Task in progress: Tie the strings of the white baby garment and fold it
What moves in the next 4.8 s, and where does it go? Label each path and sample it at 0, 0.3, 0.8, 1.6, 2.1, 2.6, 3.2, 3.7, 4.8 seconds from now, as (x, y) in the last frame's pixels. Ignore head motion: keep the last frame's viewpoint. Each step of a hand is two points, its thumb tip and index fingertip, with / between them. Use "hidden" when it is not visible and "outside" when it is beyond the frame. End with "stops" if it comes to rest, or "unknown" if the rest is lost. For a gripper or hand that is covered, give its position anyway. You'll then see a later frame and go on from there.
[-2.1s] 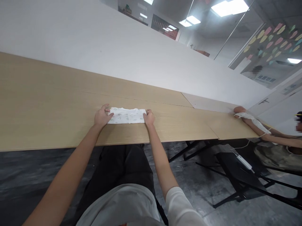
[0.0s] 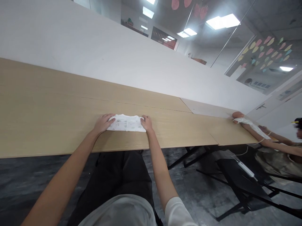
white patterned baby garment: (127, 124) (127, 126) (127, 124) (130, 132) (129, 135) (131, 134) (129, 129) stops
left hand: (115, 119)/(116, 116) (114, 120)/(115, 118) (114, 114)/(111, 115) (114, 114)/(111, 110) (93, 119)/(91, 118) unknown
right hand: (142, 119)/(142, 116) (142, 121)/(141, 119) (145, 115)/(144, 116) (147, 114)/(150, 115) (158, 124)/(157, 122) (158, 121)/(160, 120) (141, 123)/(142, 122) (140, 117)/(139, 116) (134, 115)/(131, 115)

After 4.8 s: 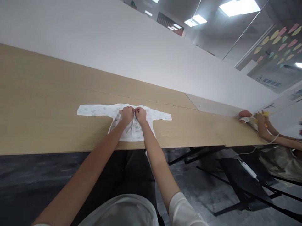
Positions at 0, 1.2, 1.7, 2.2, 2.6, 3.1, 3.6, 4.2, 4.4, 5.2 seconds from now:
left hand: (132, 109)/(133, 111) (131, 114)/(131, 117) (132, 116)/(132, 117) (133, 116)/(132, 117) (133, 115)/(134, 115) (133, 118)/(131, 121) (133, 124)/(131, 126) (133, 123)/(132, 125) unknown
right hand: (137, 110)/(134, 110) (139, 110)/(138, 108) (136, 117)/(134, 117) (136, 116)/(135, 117) (137, 115)/(134, 113) (139, 115)/(138, 112) (135, 125)/(134, 125) (136, 124)/(135, 124) (136, 124)/(136, 123) (136, 124)/(135, 121)

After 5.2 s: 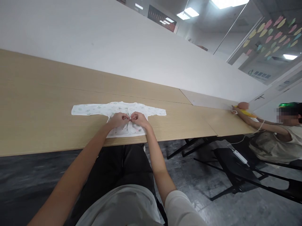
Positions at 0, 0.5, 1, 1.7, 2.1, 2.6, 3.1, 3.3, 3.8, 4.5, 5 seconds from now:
left hand: (128, 120)/(129, 121) (126, 119)/(129, 119) (125, 108)/(127, 109) (126, 108)/(129, 107) (127, 108)/(129, 107) (127, 108)/(129, 107) (126, 107)/(129, 107) (126, 108)/(129, 106) (128, 107)/(129, 107) (125, 108)/(127, 108) (125, 111)/(125, 110)
right hand: (132, 121)/(130, 118) (134, 119)/(131, 116) (129, 107)/(130, 109) (131, 108)/(130, 107) (133, 108)/(131, 104) (133, 107)/(129, 105) (133, 109)/(128, 106) (131, 108)/(129, 106) (130, 109)/(128, 106) (133, 108)/(131, 106) (132, 109)/(128, 109)

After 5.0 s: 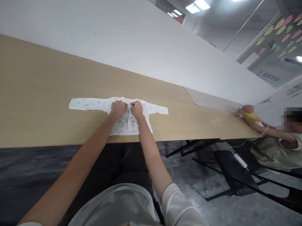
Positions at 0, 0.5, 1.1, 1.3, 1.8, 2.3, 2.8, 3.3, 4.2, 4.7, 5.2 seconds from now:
left hand: (126, 107)/(126, 106) (125, 109)/(125, 111) (128, 110)/(130, 111) (131, 111)/(131, 112) (128, 110)/(131, 109) (127, 110)/(130, 109) (128, 110)/(128, 105) (128, 111)/(128, 107) (127, 111)/(131, 110) (127, 112)/(132, 109) (126, 113)/(127, 115)
right hand: (134, 106)/(130, 106) (127, 109)/(130, 111) (134, 110)/(132, 112) (134, 111)/(132, 110) (134, 109)/(131, 107) (133, 110)/(130, 107) (133, 111)/(132, 108) (133, 111)/(135, 108) (133, 110)/(134, 108) (131, 111)/(130, 111) (132, 111)/(130, 110)

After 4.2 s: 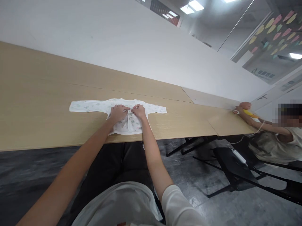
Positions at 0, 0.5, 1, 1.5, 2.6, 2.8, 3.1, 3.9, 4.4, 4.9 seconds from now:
left hand: (126, 112)/(130, 110) (126, 113)/(131, 110) (125, 114)/(126, 116) (129, 118)/(130, 119) (129, 116)/(130, 116) (130, 116)/(129, 116) (130, 116)/(129, 116) (127, 118)/(129, 116) stops
right hand: (132, 111)/(133, 109) (130, 111)/(129, 112) (131, 111)/(129, 111) (131, 115)/(129, 112) (131, 116)/(131, 109) (130, 118)/(129, 111) (130, 118)/(129, 112) (130, 118)/(130, 114) (129, 119)/(130, 120) (129, 128)/(129, 130)

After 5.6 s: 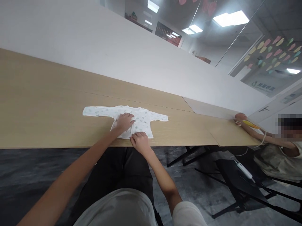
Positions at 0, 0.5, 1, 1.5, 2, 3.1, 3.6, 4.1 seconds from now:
white patterned baby garment: (133, 122) (131, 122) (131, 125) (130, 96) (130, 121) stops
left hand: (134, 121)/(134, 119) (121, 112)/(119, 107) (113, 112)/(113, 111) (107, 87)/(99, 87) (91, 122)/(92, 122) (74, 124)/(81, 118) (83, 123)/(84, 120) (86, 123)/(86, 121)
right hand: (130, 137)/(131, 139) (144, 114)/(143, 112) (149, 115)/(149, 116) (159, 96)/(158, 96) (159, 129)/(156, 128) unknown

